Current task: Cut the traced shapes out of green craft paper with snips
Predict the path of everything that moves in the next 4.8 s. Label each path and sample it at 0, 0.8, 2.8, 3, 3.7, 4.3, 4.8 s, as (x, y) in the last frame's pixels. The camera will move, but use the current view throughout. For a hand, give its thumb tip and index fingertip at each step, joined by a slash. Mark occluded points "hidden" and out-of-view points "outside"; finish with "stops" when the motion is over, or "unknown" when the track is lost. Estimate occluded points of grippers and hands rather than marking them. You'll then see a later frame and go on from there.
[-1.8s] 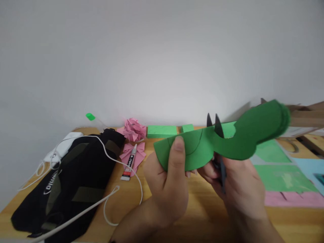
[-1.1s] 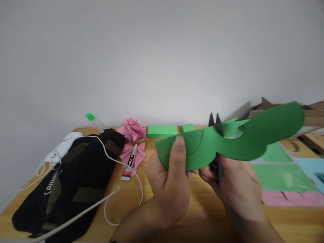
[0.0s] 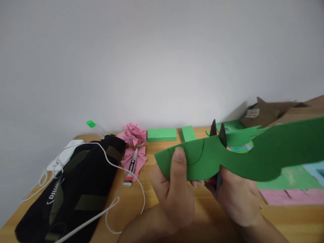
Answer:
wavy green paper cutout with traced arcs: (221, 154) (221, 172) (199, 198) (178, 208) (178, 216) (169, 208) (169, 208)
blue-handled thread snips: hidden (232, 190) (240, 189) (208, 186) (193, 197) stops
small green paper scraps: hidden hidden (187, 166) (187, 166) (185, 164) (226, 189) (226, 196)
left hand: (178, 145)/(192, 174) (197, 163)/(204, 188) (183, 187)/(182, 202) (168, 186)/(161, 196) (173, 199)/(164, 217) (193, 203)/(186, 203) (214, 199)/(207, 194)
right hand: (217, 153)/(210, 176) (217, 175)/(218, 205) (224, 184)/(226, 194) (205, 196)/(202, 191) (187, 165)/(184, 166) (227, 185)/(230, 192) (228, 192)/(229, 200)

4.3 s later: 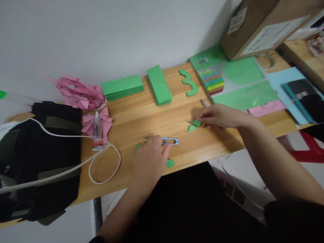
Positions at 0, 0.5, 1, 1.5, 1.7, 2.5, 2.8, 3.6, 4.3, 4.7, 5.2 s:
small green paper scraps: (195, 124) (195, 130) (193, 131) (190, 143) (186, 145) (185, 143) (187, 144) (185, 140) (185, 139) (186, 139) (187, 136)
left hand: (167, 144)/(160, 146) (186, 136)/(181, 134) (188, 135)/(186, 136) (187, 142)/(184, 139) (182, 142)/(180, 143) (178, 136)/(174, 138) (181, 137)/(176, 137) (182, 135)/(175, 136) (182, 136)/(176, 136) (181, 139)/(185, 134) (183, 141)/(189, 136)
right hand: (198, 121)/(200, 126) (198, 126)/(199, 132) (195, 132)/(195, 136) (191, 142)/(192, 144) (188, 141)/(188, 144) (191, 143)/(193, 145) (191, 145)/(193, 145) (186, 146)/(192, 140) (185, 147)/(191, 139) (186, 142)/(191, 134) (187, 138)/(189, 129)

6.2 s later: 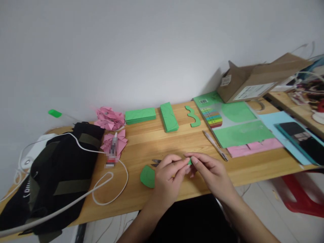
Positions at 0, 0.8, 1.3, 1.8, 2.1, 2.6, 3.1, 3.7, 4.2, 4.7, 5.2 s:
small green paper scraps: (190, 162) (203, 163) (260, 156) (277, 155) (276, 154) (249, 127) hidden hidden hidden hidden hidden
plastic pack of green craft paper: (231, 120) (231, 120) (231, 120) (231, 120) (230, 119) (243, 101) (226, 119) stops
left hand: (187, 163)/(194, 160) (192, 161)/(197, 163) (229, 152)/(229, 148) (228, 155)/(226, 149) (230, 147)/(227, 138) (230, 108)/(227, 112) (216, 158)/(215, 151) (148, 181)/(146, 167) stops
right hand: (190, 158)/(184, 157) (206, 162)/(209, 165) (260, 155)/(263, 159) (280, 161)/(280, 160) (280, 160)/(276, 158) (250, 128)/(249, 128) (256, 161)/(254, 163) (165, 188)/(164, 177) (160, 183)/(159, 178) (156, 181)/(155, 175) (152, 174)/(153, 175)

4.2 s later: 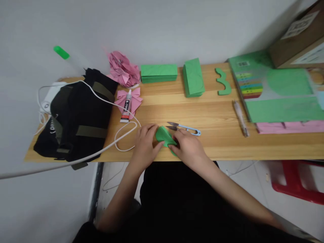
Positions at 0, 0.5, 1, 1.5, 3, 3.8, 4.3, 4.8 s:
wavy green paper cutout with traced arcs: (166, 138) (164, 136) (165, 138) (163, 123) (189, 135) (194, 126) (194, 125) (197, 124)
left hand: (161, 140)/(159, 126) (162, 140)/(159, 127) (161, 140)/(159, 129) (171, 137)/(170, 130) (180, 141)/(179, 144) (179, 131)/(179, 146) (175, 131)/(178, 148) (182, 144)/(179, 127)
right hand: (172, 145)/(171, 141) (168, 143)/(168, 137) (166, 136)/(166, 137) (170, 129)/(175, 133) (197, 142)/(197, 146) (207, 138)/(210, 144) (208, 138)/(207, 139) (212, 139)/(210, 139)

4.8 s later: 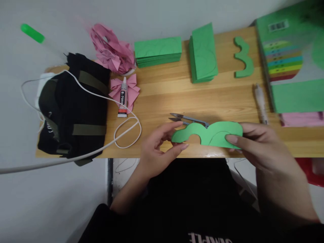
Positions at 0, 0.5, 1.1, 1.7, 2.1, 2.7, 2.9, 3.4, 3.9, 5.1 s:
wavy green paper cutout with traced arcs: (208, 134) (208, 137) (209, 138) (210, 138) (200, 127) (182, 117) (181, 114) (178, 112) (152, 70) hidden
blue-handled thread snips: (188, 119) (188, 119) (188, 119) (188, 119) (188, 119) (188, 119) (188, 119) (188, 119) (194, 113) hidden
left hand: (187, 145)/(183, 125) (185, 149)/(183, 130) (184, 154)/(181, 128) (175, 135)/(179, 128) (201, 138)/(198, 149) (186, 119)/(185, 138) (184, 116)/(183, 136) (182, 112)/(183, 130) (161, 68)/(167, 102) unknown
right hand: (223, 138)/(220, 137) (225, 141)/(223, 139) (225, 140)/(224, 141) (226, 139)/(222, 139) (214, 134)/(223, 138) (226, 106)/(221, 133) (219, 115)/(218, 139) (213, 113)/(212, 131) (201, 114)/(196, 116) unknown

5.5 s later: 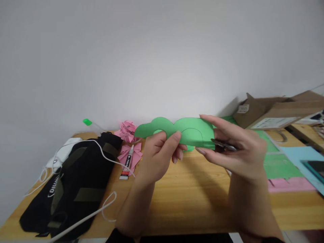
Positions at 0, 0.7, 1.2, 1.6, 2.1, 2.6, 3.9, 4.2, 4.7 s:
wavy green paper cutout with traced arcs: (176, 129) (172, 129) (173, 128) (172, 129) (166, 131) (129, 131) (155, 138) stops
blue-handled thread snips: (224, 145) (230, 132) (229, 130) (230, 132) (225, 131) (181, 149) (188, 149) stops
left hand: (180, 130)/(182, 152) (183, 129)/(172, 157) (195, 134)/(194, 149) (195, 136)/(194, 154) (187, 134)/(184, 155) (151, 119)/(159, 146) (181, 130)/(183, 159) stops
right hand: (196, 145)/(197, 117) (199, 140)/(201, 121) (197, 139)/(199, 119) (196, 141)/(200, 117) (202, 135)/(200, 122) (188, 142)/(176, 155) (192, 140)/(191, 169) stops

